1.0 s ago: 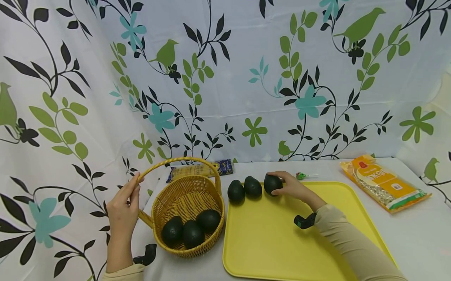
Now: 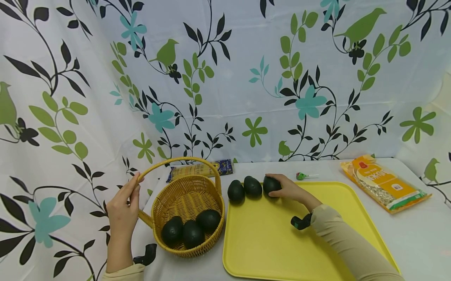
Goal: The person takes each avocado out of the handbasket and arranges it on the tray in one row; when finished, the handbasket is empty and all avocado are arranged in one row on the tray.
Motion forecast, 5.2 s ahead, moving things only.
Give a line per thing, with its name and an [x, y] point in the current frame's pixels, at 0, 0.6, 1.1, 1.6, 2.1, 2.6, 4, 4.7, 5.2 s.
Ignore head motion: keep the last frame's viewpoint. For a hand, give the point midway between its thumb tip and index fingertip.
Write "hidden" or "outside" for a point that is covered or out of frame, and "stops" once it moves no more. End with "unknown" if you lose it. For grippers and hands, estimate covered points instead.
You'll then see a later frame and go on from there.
right hand: [264, 184] [266, 176] [257, 160] [238, 157] [218, 157] [197, 171] [163, 206] [161, 218] [160, 221]

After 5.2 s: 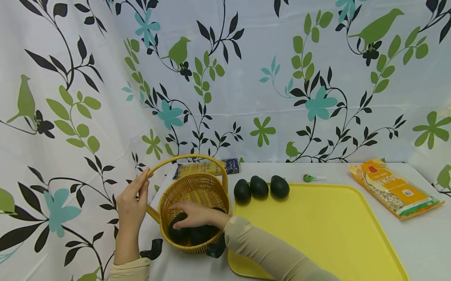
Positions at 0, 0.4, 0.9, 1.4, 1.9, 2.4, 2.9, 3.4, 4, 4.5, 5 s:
dark green avocado: [179, 228] [178, 228] [177, 227] [177, 226] [177, 226] [183, 213] [196, 202] [236, 185] [292, 160] [301, 163] [303, 171]
right hand: [167, 216] [167, 218] [172, 225] [171, 226] [172, 226] [178, 215] [190, 203] [231, 186] [285, 163] [294, 164] [297, 172]

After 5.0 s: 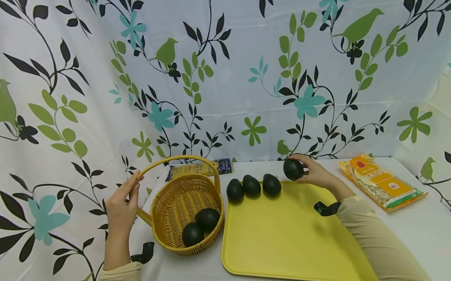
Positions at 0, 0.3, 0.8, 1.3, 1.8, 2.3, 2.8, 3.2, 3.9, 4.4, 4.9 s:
dark green avocado: [293, 169] [293, 176] [289, 185] stops
right hand: [288, 169] [287, 176] [284, 185] [283, 186] [282, 184] [282, 176] [277, 165] [265, 158] [234, 157] [209, 168] [190, 181]

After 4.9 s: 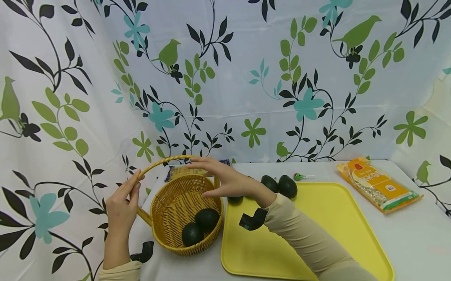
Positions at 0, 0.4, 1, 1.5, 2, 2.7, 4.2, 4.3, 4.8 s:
dark green avocado: [192, 235] [192, 235] [192, 235] [192, 235] [192, 235] [185, 235] [181, 226] [181, 224] [185, 218]
right hand: [191, 181] [183, 193] [179, 209] [178, 219] [175, 225] [174, 232] [174, 229] [174, 227] [177, 219]

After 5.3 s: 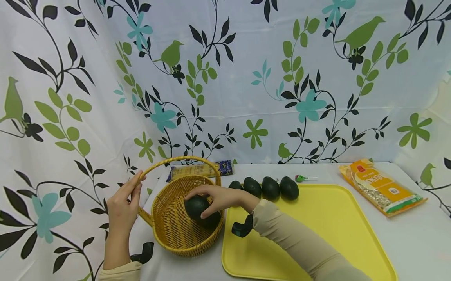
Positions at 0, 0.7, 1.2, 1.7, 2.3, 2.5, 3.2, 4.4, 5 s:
dark green avocado: [197, 208] [242, 179] [284, 157] [312, 165] [316, 188] [312, 189] [308, 188] stops
right hand: [190, 207] [236, 179] [278, 158] [305, 164] [308, 186] [304, 187] [300, 184] [280, 158] [242, 155]

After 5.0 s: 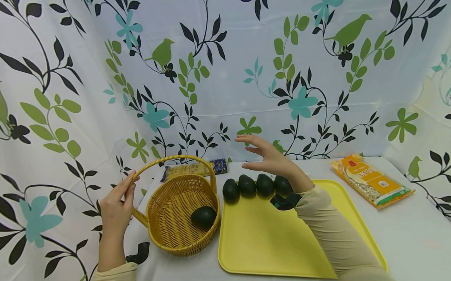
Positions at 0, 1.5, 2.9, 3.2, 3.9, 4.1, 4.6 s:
dark green avocado: [204, 217] [204, 217] [204, 217] [204, 217] [199, 223] [198, 223] [193, 217]
right hand: [236, 153] [192, 174] [186, 205] [186, 211] [189, 223] [190, 223] [185, 218]

